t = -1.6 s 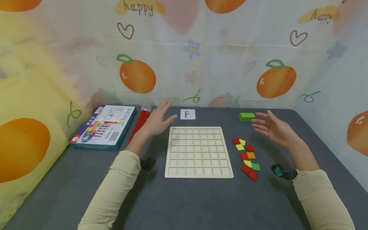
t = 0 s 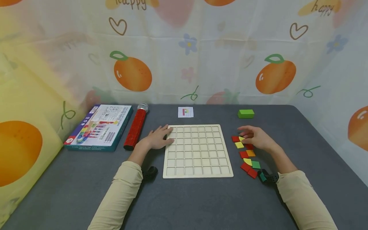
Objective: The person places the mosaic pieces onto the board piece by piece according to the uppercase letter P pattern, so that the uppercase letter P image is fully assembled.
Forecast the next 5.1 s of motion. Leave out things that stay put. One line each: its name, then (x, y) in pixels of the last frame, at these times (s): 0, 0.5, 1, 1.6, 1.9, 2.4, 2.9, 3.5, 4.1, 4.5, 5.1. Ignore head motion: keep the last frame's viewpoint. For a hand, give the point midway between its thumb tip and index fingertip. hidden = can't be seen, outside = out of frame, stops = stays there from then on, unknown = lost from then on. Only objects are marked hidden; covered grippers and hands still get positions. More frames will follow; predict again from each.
yellow quarter-circle tile: (241, 139) (245, 139) (243, 134) (242, 127) (243, 127) (235, 130) (222, 131) (214, 131) (206, 132) (203, 133) (201, 134)
right hand: (236, 135) (238, 136) (239, 133) (238, 125) (238, 125) (230, 129) (218, 131) (209, 130) (202, 131) (200, 132) (198, 133)

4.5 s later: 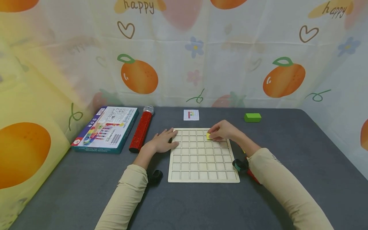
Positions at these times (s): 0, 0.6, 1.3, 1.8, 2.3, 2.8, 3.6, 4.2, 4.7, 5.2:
right hand: (205, 135) (204, 136) (204, 133) (209, 129) (221, 129) (236, 134) (248, 144) (250, 148) (249, 154) (248, 154)

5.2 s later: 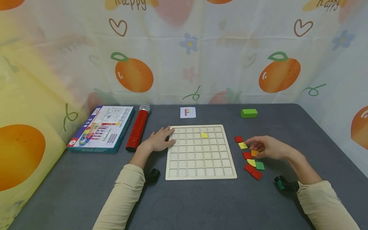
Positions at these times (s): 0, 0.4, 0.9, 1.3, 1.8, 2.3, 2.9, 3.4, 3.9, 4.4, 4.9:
orange square tile: (255, 153) (256, 152) (255, 149) (253, 147) (243, 137) (230, 134) (215, 133) (205, 133) (202, 132) (199, 133) (197, 135)
right hand: (245, 150) (246, 150) (249, 150) (247, 146) (239, 137) (227, 133) (212, 132) (203, 131) (199, 130) (196, 132) (194, 132)

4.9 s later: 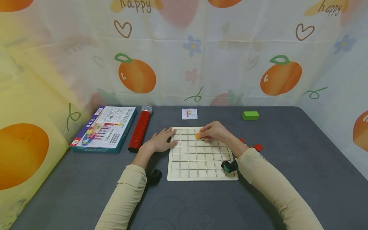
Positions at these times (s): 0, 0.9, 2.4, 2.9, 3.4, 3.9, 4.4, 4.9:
red square tile: (241, 141) (241, 141) (241, 141) (241, 141) (241, 139) (242, 137) (235, 130) (225, 130)
right hand: (196, 134) (199, 129) (228, 135) (231, 137) (234, 137) (235, 137) (230, 129) (221, 128)

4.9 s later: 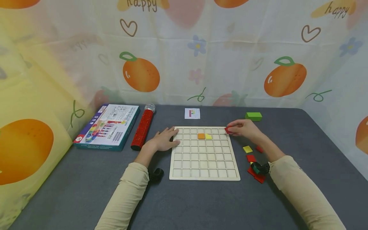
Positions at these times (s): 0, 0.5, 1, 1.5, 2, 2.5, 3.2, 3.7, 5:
red square tile: (228, 130) (217, 130) (207, 131) (200, 133) (196, 135) stops
right hand: (224, 128) (214, 129) (205, 130) (197, 131) (192, 133) (191, 134) (191, 132) (192, 130) (227, 126)

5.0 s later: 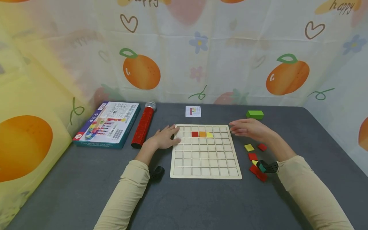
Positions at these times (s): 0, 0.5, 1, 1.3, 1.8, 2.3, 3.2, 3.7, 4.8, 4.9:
red square tile: (262, 147) (262, 147) (262, 147) (262, 147) (262, 147) (264, 148) (262, 140) (253, 138) (225, 138) (223, 137)
right hand: (228, 125) (238, 126) (245, 130) (249, 132) (256, 140) (258, 145) (255, 140) (249, 137) (222, 136) (220, 136)

